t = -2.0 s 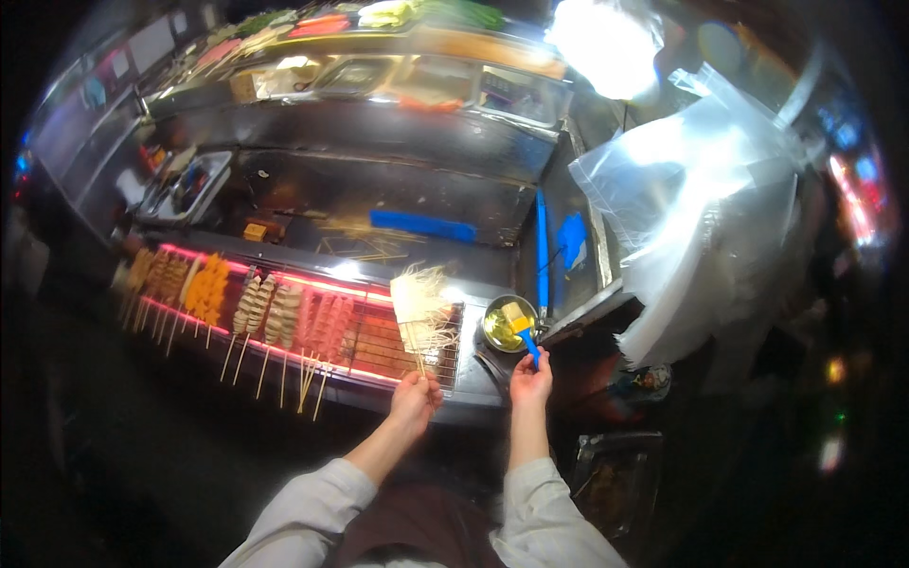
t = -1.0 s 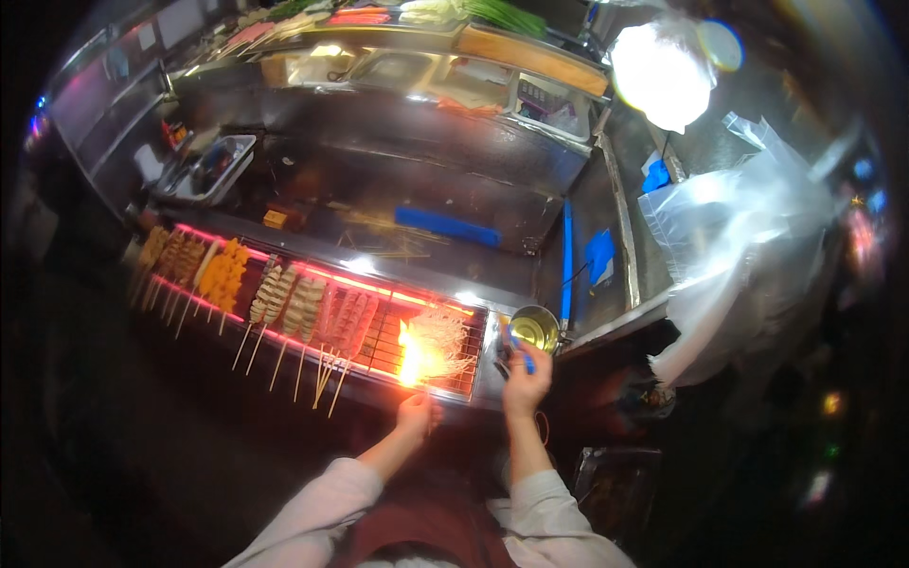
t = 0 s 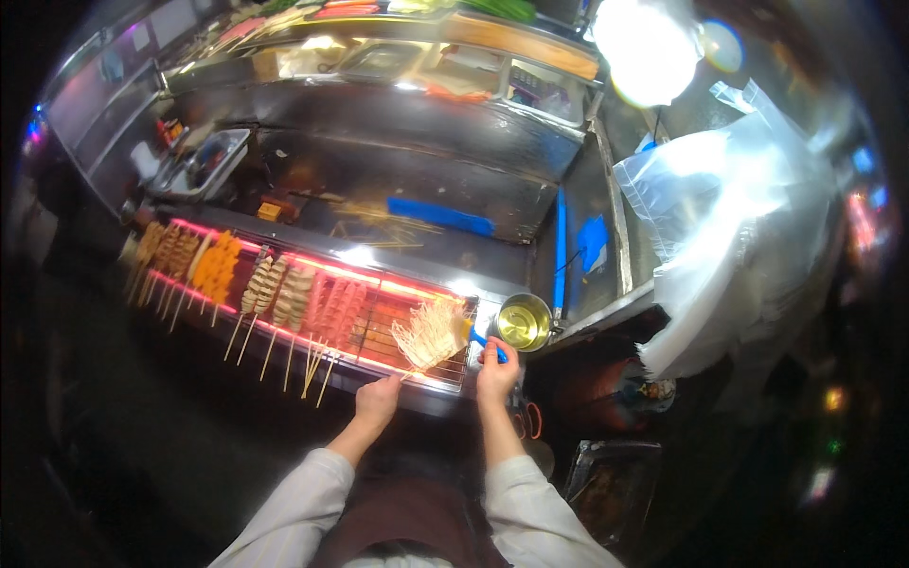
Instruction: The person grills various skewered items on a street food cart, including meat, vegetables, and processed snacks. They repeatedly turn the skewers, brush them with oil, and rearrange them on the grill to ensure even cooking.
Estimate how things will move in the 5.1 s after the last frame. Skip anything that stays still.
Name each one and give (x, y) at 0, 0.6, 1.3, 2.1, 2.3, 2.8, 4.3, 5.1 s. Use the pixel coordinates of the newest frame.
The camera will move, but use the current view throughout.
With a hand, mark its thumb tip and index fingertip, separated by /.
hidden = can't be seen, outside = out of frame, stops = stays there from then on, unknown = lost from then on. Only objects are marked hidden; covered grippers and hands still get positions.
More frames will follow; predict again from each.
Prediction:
enoki mushroom skewers: (430, 334) (430, 334) (428, 336) (428, 339) (440, 336) (441, 343) (417, 333) (391, 326)
blue-handled oil brush: (476, 337) (454, 356) (453, 356) (433, 333) (423, 361) (539, 334) (554, 337) (472, 318)
left hand: (398, 383)/(395, 385) (397, 383)/(394, 387) (395, 385)/(396, 386) (398, 389)/(399, 389) (396, 389)/(397, 389) (395, 392)/(395, 392) (402, 389)/(399, 389) (333, 375)/(344, 377)
right hand: (484, 352)/(485, 349) (456, 372)/(460, 365) (460, 367)/(465, 360) (439, 352)/(438, 341) (432, 379)/(431, 371) (546, 343)/(550, 339) (556, 342)/(559, 336) (506, 323)/(496, 323)

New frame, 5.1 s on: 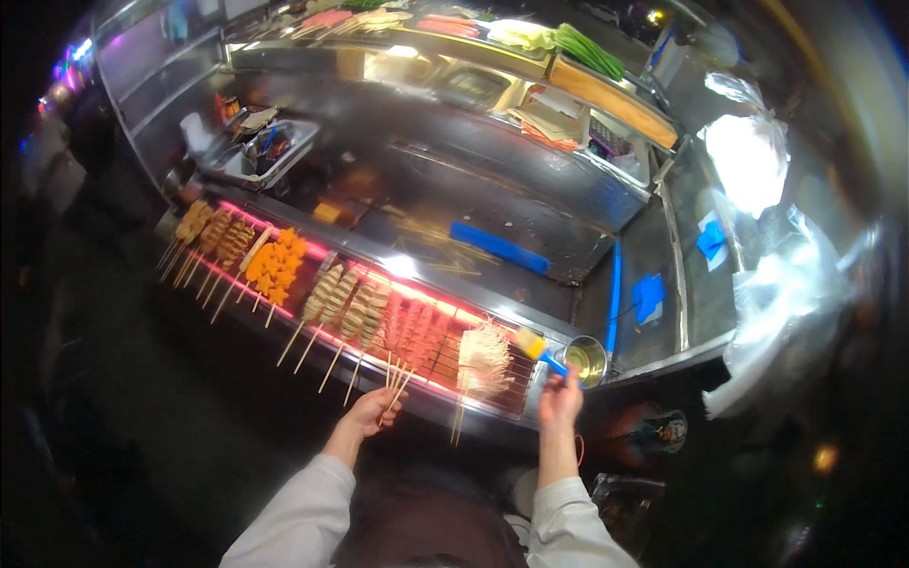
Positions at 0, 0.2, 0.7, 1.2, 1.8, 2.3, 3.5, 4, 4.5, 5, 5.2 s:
blue-handled oil brush: (545, 355) (454, 339) (426, 299) (501, 295) (444, 304) (500, 279) (585, 372) (570, 363) stops
pale spiral gluten skewer: (374, 315) (374, 315) (374, 315) (374, 315) (374, 315) (374, 315) (374, 315) (381, 317) (392, 330) (385, 318) (385, 318)
left hand: (395, 393)/(405, 397) (400, 395)/(410, 404) (398, 390)/(407, 399) (399, 390)/(400, 394) (386, 393)/(379, 387) (395, 389)/(395, 388) (342, 396)/(347, 387) (336, 372)/(341, 374) (339, 378)/(344, 374) (295, 352)/(296, 347) (306, 353)/(310, 359)
right hand: (576, 363)/(566, 362) (468, 332)/(469, 330) (428, 326)/(424, 318) (521, 304)/(519, 301) (431, 317)/(432, 309) (514, 288)/(513, 284) (583, 371)/(591, 370) (347, 387)/(352, 387) (358, 391)/(357, 391) (318, 365)/(326, 360) (322, 363)/(321, 358)

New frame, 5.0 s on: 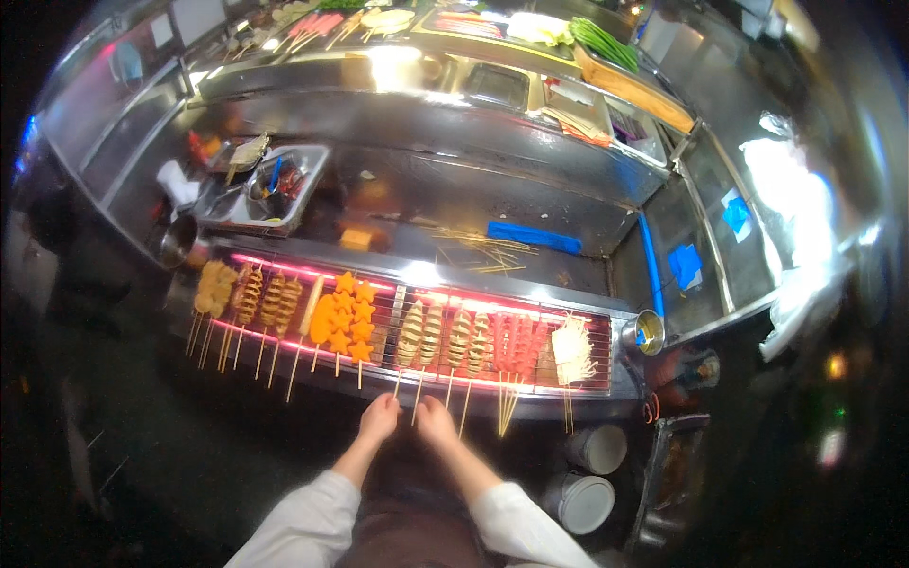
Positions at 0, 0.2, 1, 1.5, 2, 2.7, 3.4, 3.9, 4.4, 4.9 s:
orange oval patty skewer: (322, 319) (322, 319) (322, 319) (322, 319) (322, 319) (343, 324) (332, 322) stops
browned spiral gluten skewer: (288, 305) (288, 305) (288, 305) (288, 305) (288, 305) (288, 305) (288, 305) (308, 311) (294, 307) (294, 307)
left hand: (393, 403)/(390, 397) (403, 400)/(408, 404) (337, 378)/(343, 380) (346, 381)/(346, 376) (296, 394)/(289, 381) (300, 410)/(305, 410) (273, 370)/(277, 370) (276, 373)/(280, 373) (255, 374)/(255, 365) (239, 359)/(247, 358)
right hand: (422, 408)/(425, 399) (422, 404)/(418, 398) (370, 380)/(366, 380) (374, 383)/(374, 380) (335, 385)/(333, 387) (339, 373)/(335, 377) (293, 383)/(301, 375) (293, 379)/(296, 378) (278, 372)/(286, 371) (255, 365)/(256, 364)

